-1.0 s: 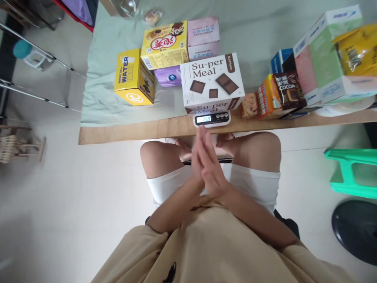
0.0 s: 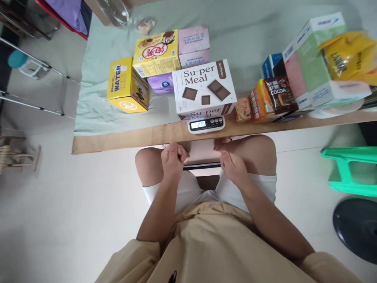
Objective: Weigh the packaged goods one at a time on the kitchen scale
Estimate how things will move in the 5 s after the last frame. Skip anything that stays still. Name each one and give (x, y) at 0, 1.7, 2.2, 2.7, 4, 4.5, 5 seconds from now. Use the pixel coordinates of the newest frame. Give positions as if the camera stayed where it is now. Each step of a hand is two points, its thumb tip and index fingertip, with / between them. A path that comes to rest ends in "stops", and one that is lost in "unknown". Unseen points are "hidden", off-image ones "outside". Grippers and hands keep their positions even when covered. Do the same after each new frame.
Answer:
white Super Meal box: (204, 88) hidden hidden (284, 26) stops
tall pink carton: (194, 46) (194, 46) (194, 46) (194, 46) hidden (202, 62) (204, 74)

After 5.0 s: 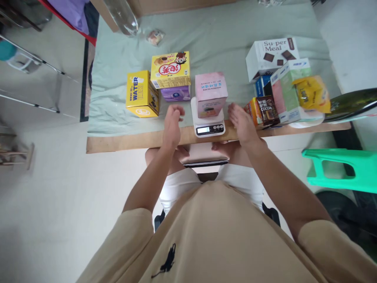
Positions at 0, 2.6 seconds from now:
left hand: (178, 106)/(184, 112) (179, 133)/(174, 144)
right hand: (235, 109)/(227, 107) (222, 143)/(221, 138)

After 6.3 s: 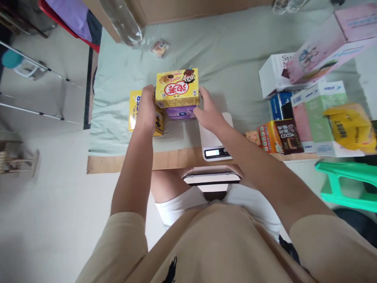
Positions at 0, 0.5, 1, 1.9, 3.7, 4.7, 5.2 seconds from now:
yellow puff snack box: (177, 87) (209, 97) (220, 123) (220, 126) stops
left hand: (150, 84)/(160, 93) (185, 117)/(189, 107) (204, 143)/(204, 133) (196, 177)/(189, 190) (193, 177)/(188, 187) (190, 178)/(183, 185) (199, 180)/(191, 188)
right hand: (193, 110)/(192, 86) (229, 130)/(228, 109) (239, 148)/(236, 131) (251, 176)/(247, 172) (245, 173)/(241, 173) (251, 172)/(248, 172) (255, 173)/(250, 173)

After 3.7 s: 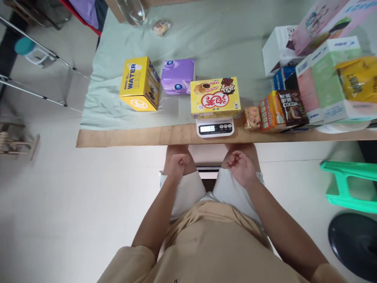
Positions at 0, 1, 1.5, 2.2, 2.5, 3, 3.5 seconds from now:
yellow puff snack box: (215, 97) (215, 97) (215, 97) (218, 90) (245, 63) (252, 72) (255, 73)
left hand: (182, 152)/(177, 165) (180, 156)/(172, 163) (188, 152)/(179, 162) (208, 87)/(202, 79) (233, 41)/(232, 42) (248, 40)/(247, 49) (232, 39)/(237, 49)
right hand: (241, 153)/(236, 155) (247, 153)/(244, 154) (251, 153)/(246, 155) (229, 108)/(235, 92) (237, 92)/(244, 75) (237, 88)/(242, 76) (242, 100)/(244, 92)

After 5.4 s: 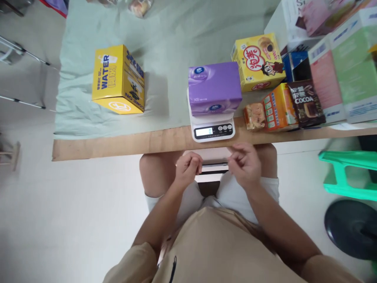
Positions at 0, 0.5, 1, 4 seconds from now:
left hand: (196, 155)/(201, 162) (202, 165)/(207, 140) (190, 165)/(215, 138) (77, 108)/(96, 98)
right hand: (227, 156)/(230, 150) (202, 200)/(200, 168) (214, 172)/(210, 151) (138, 118)/(142, 103)

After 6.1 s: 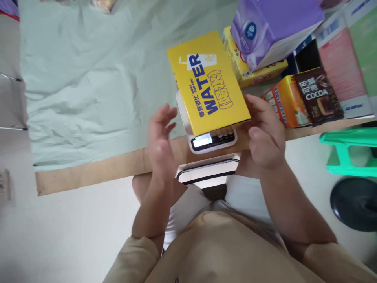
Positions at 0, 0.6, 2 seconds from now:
right hand: (242, 132)/(241, 100) (260, 158)/(249, 173) (263, 145)/(242, 157)

